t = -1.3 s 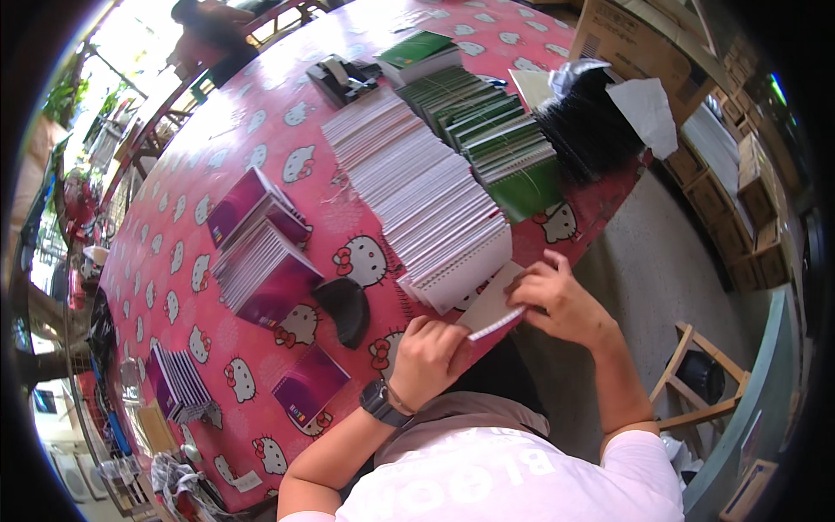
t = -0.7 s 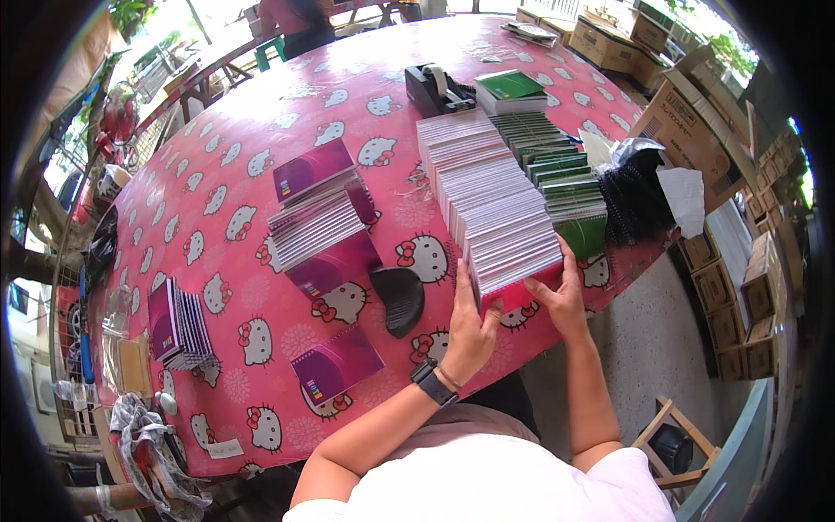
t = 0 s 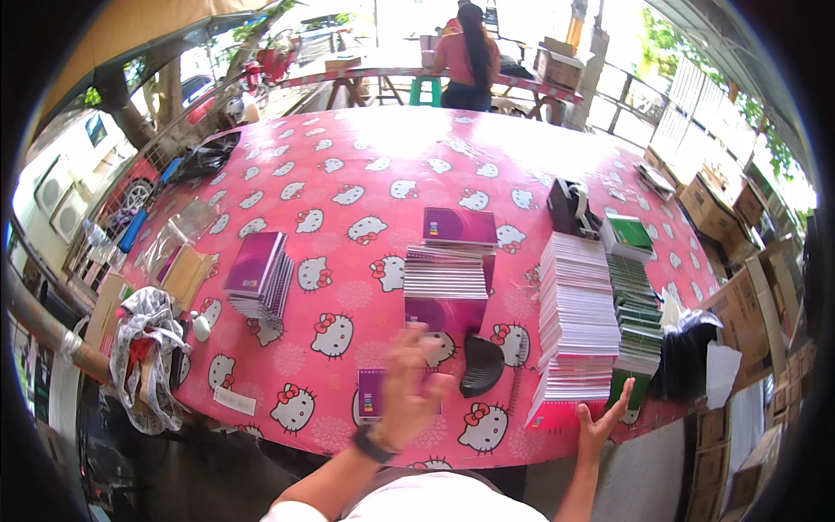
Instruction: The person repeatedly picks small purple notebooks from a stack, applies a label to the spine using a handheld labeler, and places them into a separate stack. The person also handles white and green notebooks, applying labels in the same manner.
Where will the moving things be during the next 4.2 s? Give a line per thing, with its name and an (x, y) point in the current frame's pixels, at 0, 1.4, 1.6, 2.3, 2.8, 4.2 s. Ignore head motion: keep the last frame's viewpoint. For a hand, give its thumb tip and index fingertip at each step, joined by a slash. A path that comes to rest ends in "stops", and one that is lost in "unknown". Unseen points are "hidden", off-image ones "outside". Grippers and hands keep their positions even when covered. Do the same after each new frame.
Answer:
small purple notebook: (389, 393) (389, 393) (389, 393) (401, 406) (400, 393) (416, 393)
left hand: (446, 382)/(426, 343) (267, 408)/(244, 391) (303, 390)/(305, 386) (398, 404)/(387, 378) (394, 387)/(381, 362) (424, 400)/(426, 382)
right hand: (580, 405)/(631, 380) (620, 407)/(637, 391) (634, 380)/(647, 366) (424, 405)/(421, 368) (435, 380)/(438, 371) (493, 376)/(503, 358)

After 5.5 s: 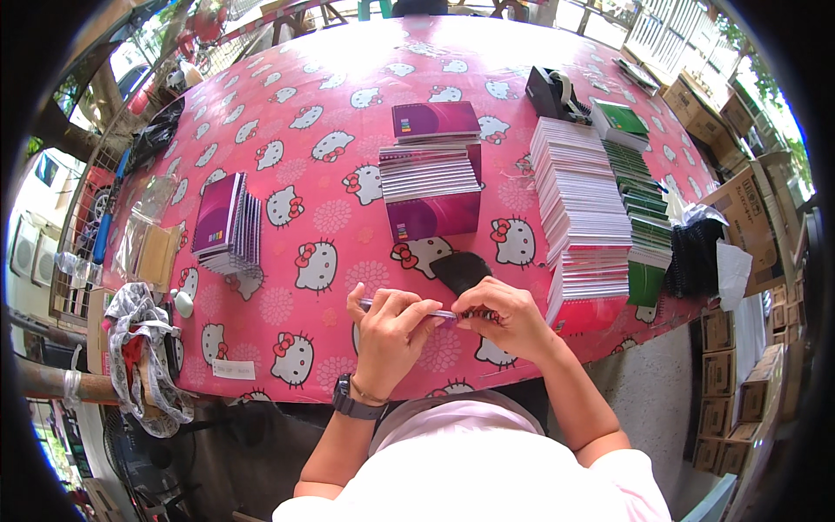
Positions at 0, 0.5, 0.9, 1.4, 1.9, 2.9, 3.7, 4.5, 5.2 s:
small purple notebook: (411, 311) (404, 318) (404, 323) (405, 333) (412, 333) (421, 325) (430, 309) (418, 303) (412, 319)
black handheld tool: (462, 271) (462, 271) (447, 279) (490, 291) (481, 321) (468, 315) (488, 291) (461, 329) (486, 300)
black spiral binding coil: (485, 316) (488, 333) (500, 345) (490, 352) (496, 350) (503, 350) (514, 334) (505, 339) (496, 342)
left hand: (441, 320)/(436, 307) (448, 336)/(448, 315) (447, 337)/(448, 325) (421, 338)/(406, 324) (418, 343)/(411, 330) (416, 326)/(392, 300) (426, 312)/(405, 291) (425, 298)/(401, 282) (413, 322)/(379, 285)
right hand: (460, 328)/(457, 306) (472, 321)/(460, 296) (467, 323)/(458, 266) (482, 321)/(473, 281) (472, 344)/(455, 318) (472, 329)/(450, 308) (489, 303)/(470, 284) (464, 364)/(455, 323) (499, 312)/(478, 290)

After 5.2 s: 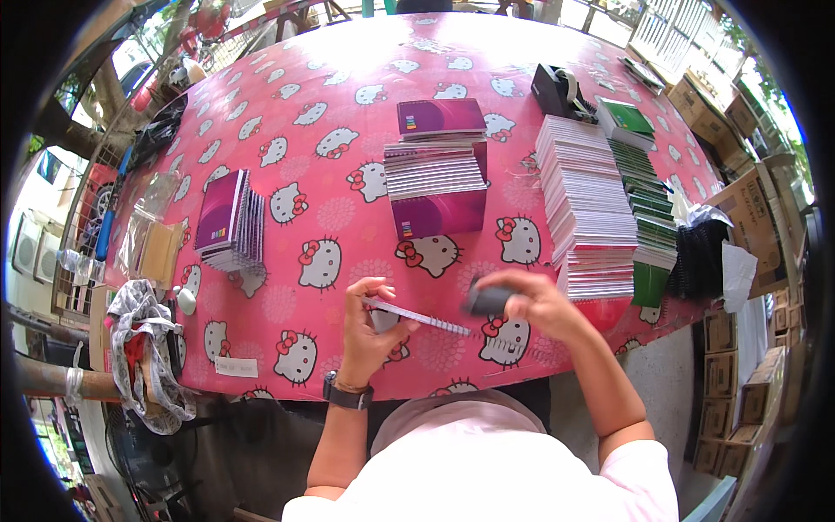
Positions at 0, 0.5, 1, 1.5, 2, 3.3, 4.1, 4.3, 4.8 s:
small purple notebook: (416, 318) (418, 319) (419, 320) (429, 321) (444, 321) (356, 326) (218, 227) (215, 224) (206, 221)
black handheld tool: (491, 300) (483, 317) (444, 304) (440, 286) (471, 264) stops
black spiral binding coil: (500, 342) (481, 340) (470, 337) (455, 327) (436, 302) (332, 291) hidden hidden hidden
left hand: (417, 321)/(382, 284) (426, 326)/(391, 293) (429, 328)/(398, 293) (432, 326)/(406, 287) (426, 306)/(421, 294) (338, 287)/(311, 273) (185, 250)/(201, 232) (183, 252)/(197, 234) (146, 286)/(142, 275)
right hand: (504, 312)/(483, 289) (486, 313)/(465, 295) (458, 309)/(442, 298) (434, 297)/(444, 270) (444, 315)/(444, 291) (335, 292)/(338, 278) (222, 180)/(224, 183) (224, 182)/(228, 172) (574, 246)/(571, 231)

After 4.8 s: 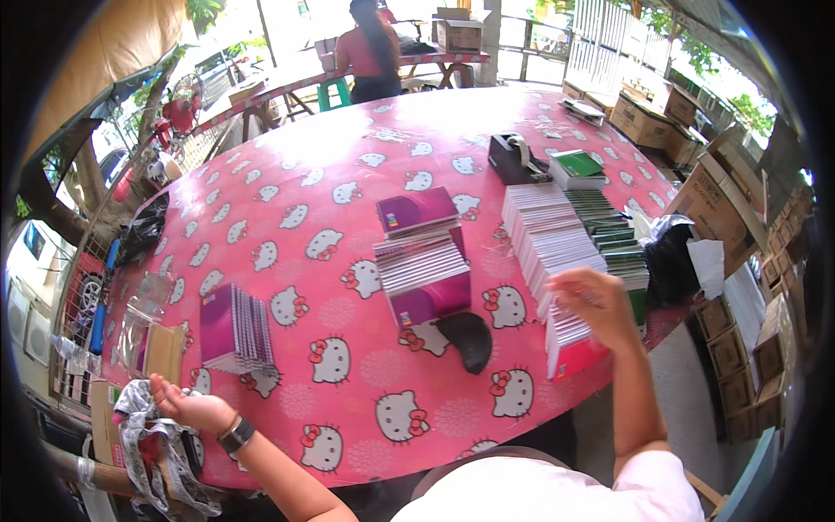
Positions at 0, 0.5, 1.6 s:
small purple notebook: (431, 299) (431, 299) (437, 421)
left hand: (160, 385)/(154, 374) (342, 374)/(335, 366) (424, 425)/(404, 409)
right hand: (554, 300)/(549, 288) (446, 286)/(440, 270) (462, 395)/(461, 388)

